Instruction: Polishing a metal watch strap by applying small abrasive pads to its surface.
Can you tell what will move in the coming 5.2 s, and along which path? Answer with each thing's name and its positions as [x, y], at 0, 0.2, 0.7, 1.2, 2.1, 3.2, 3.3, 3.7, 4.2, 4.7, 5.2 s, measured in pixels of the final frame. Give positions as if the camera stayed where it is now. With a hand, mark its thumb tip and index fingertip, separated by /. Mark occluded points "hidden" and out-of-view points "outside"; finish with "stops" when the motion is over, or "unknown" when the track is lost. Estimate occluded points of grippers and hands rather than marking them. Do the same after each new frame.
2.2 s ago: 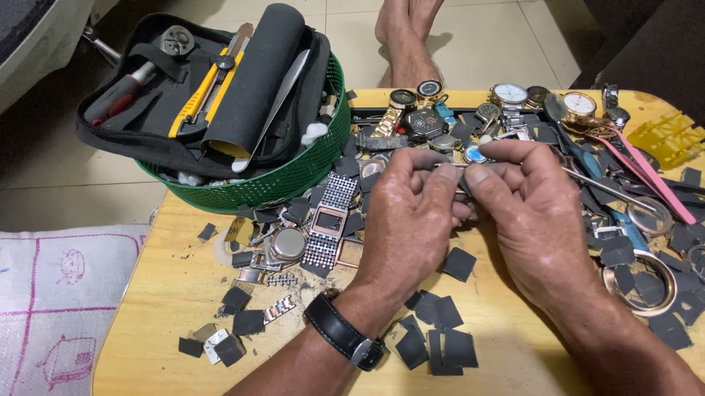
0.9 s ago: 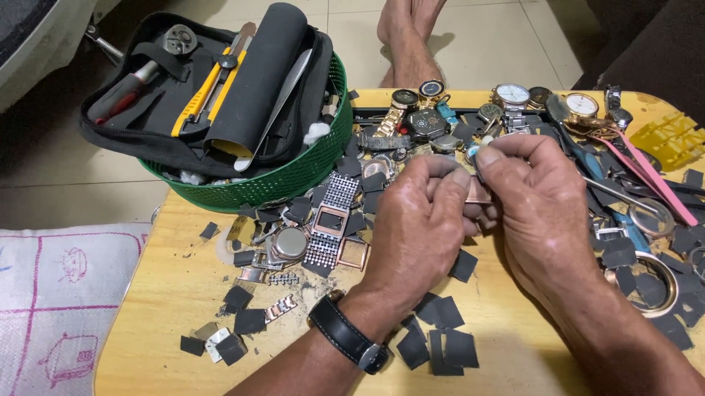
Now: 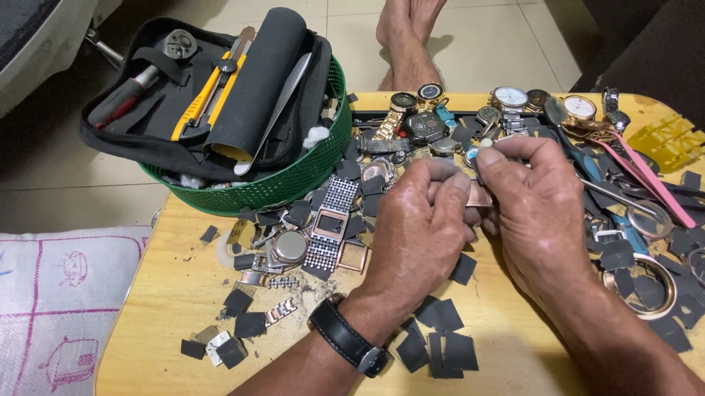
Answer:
rose-gold rectangular metal watch piece: [477, 195] [472, 193] [473, 193] [468, 192] [465, 189] [469, 187] [465, 183] [467, 192] [461, 175] [452, 180] [461, 180]
small dark abrasive pad: [481, 176] [472, 180] [476, 178] [477, 183] [470, 181] [484, 176] [478, 180] [468, 181] [485, 169] [458, 186] [469, 181]
left hand: [465, 186]/[467, 179] [459, 185]/[463, 178] [459, 185]/[463, 179] [456, 179]/[461, 178] [451, 179]/[456, 175] [455, 181]/[457, 176] [452, 176]/[452, 170] [457, 181]/[458, 173] [447, 172]/[444, 166] [446, 166]/[441, 162] [454, 185]/[446, 149]
right hand: [486, 162]/[494, 149] [481, 171]/[493, 146] [483, 170]/[492, 146] [490, 175]/[491, 143] [484, 172]/[476, 169] [491, 168]/[491, 162] [492, 171]/[485, 166] [479, 171]/[485, 166] [502, 157]/[498, 162] [468, 178]/[472, 175] [486, 177]/[491, 145]

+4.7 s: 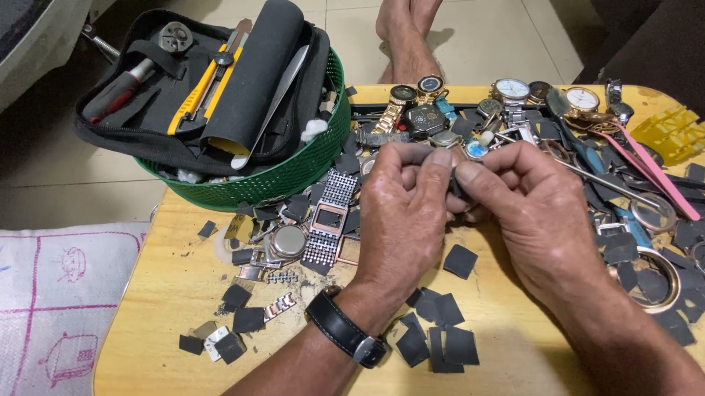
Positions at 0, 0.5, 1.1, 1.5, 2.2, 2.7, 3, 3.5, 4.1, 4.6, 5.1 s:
rose-gold rectangular metal watch piece: [453, 176] [462, 176] [471, 181] [461, 178] [469, 182] [477, 186] [477, 185] [470, 178] [467, 176] [460, 176] [458, 175]
small dark abrasive pad: [458, 181] [469, 177] [477, 171] [469, 178] [477, 175] [480, 164] [481, 163] [482, 165] [474, 174] [471, 176] [467, 173]
left hand: [447, 161]/[442, 158] [455, 181]/[446, 144] [465, 189]/[462, 166] [457, 185]/[451, 159] [464, 187]/[463, 163] [469, 191]/[470, 163] [471, 188]/[469, 161] [462, 183]/[460, 156] [464, 187]/[464, 160] [453, 184]/[452, 150] [455, 184]/[454, 154]
right hand: [469, 174]/[473, 171] [487, 172]/[492, 141] [486, 167]/[493, 156] [483, 175]/[489, 148] [488, 167]/[498, 143] [493, 163]/[501, 146] [495, 163]/[503, 144] [492, 166]/[496, 139] [488, 165]/[492, 153] [484, 170]/[480, 157] [480, 172]/[476, 159]

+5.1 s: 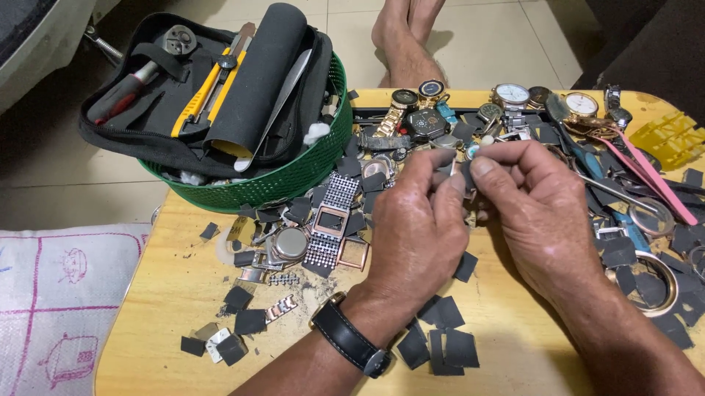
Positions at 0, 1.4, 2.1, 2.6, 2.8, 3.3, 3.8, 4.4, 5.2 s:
rose-gold rectangular metal watch piece: [458, 176] [475, 185] [473, 189] [473, 182] [474, 192] [477, 200] [479, 201] [478, 201] [485, 189]
small dark abrasive pad: [467, 174] [484, 175] [474, 177] [488, 174] [479, 182] [474, 177] [475, 177] [474, 176] [493, 165]
left hand: [455, 185]/[454, 155] [466, 189]/[471, 162] [465, 190]/[477, 183] [458, 182]/[465, 183] [462, 188]/[468, 192] [464, 191]/[469, 198] stops
right hand: [480, 173]/[476, 161] [495, 163]/[501, 145] [482, 168]/[483, 157] [502, 161]/[499, 148] [487, 168]/[490, 154] [482, 168]/[479, 152] [483, 168]/[484, 156] [481, 174]/[480, 151] [506, 161]/[508, 138]

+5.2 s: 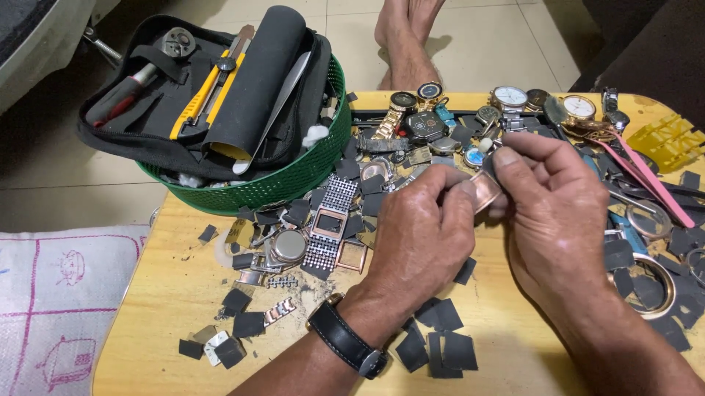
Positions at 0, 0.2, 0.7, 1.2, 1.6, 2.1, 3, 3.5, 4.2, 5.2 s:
rose-gold rectangular metal watch piece: [484, 190] [476, 187] [469, 192] [466, 193] [468, 189] [472, 196] [473, 199] [480, 200] [471, 196] [478, 201]
small dark abrasive pad: [491, 166] [501, 159] [472, 170] [469, 169] [472, 170] [473, 175] stops
left hand: [465, 191]/[472, 199] [457, 187]/[467, 196] [458, 186]/[463, 190] [454, 183]/[463, 186] [451, 182]/[458, 183] [460, 187]/[465, 193] [460, 191]/[468, 191] [466, 191]/[471, 201] [459, 186]/[467, 188] [465, 192]/[470, 201]
right hand: [504, 162]/[507, 139] [512, 158]/[524, 130] [479, 179]/[491, 142] [478, 183]/[478, 141] [485, 171]/[487, 155] [480, 174]/[478, 157] [478, 178]/[478, 158] [485, 172]/[483, 155] stops

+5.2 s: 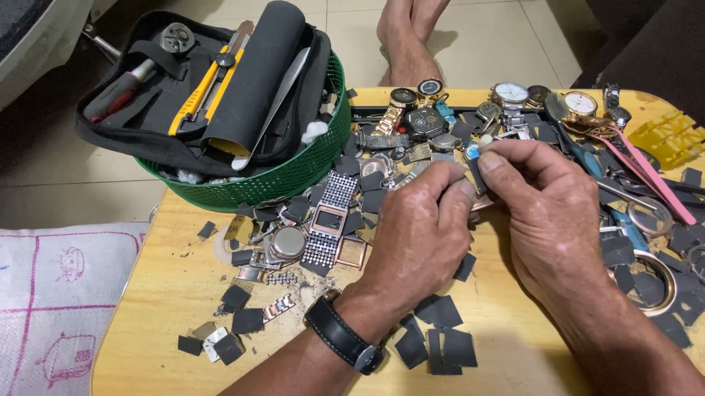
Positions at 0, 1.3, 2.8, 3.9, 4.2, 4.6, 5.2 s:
rose-gold rectangular metal watch piece: [479, 199] [475, 185] [475, 188] [482, 196] [482, 195] [486, 196] [480, 191]
small dark abrasive pad: [477, 176] [504, 155] [484, 180] [485, 173] stops
right hand: [486, 165]/[484, 153] [514, 157]/[510, 130] [494, 167]/[494, 153] [493, 165]/[499, 154] stops

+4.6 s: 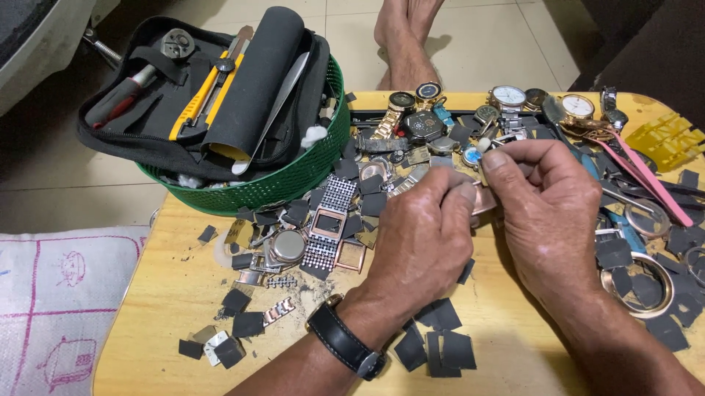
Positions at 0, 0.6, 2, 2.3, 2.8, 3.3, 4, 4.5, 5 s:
rose-gold rectangular metal watch piece: [483, 198] [477, 194] [477, 191] [474, 194] [474, 196] [475, 188] [481, 186] [464, 175] [466, 177]
small dark abrasive pad: [485, 173] [481, 174] [486, 171] [477, 180] [476, 181] [504, 165] [491, 170] [476, 176] [477, 177]
left hand: [469, 192]/[473, 199] [462, 188]/[469, 196] [459, 188]/[467, 198] [460, 187]/[466, 196] [461, 187]/[470, 198] [457, 182]/[469, 185] [473, 187]/[471, 203] [464, 182]/[466, 187] [463, 186]/[463, 187]
right hand: [490, 164]/[495, 156] [489, 165]/[497, 159] [494, 160]/[502, 155] [484, 170]/[492, 162] [484, 173]/[492, 165] [517, 153]/[528, 145] [505, 161]/[512, 148] [487, 169]/[489, 164] [486, 167]/[494, 164]

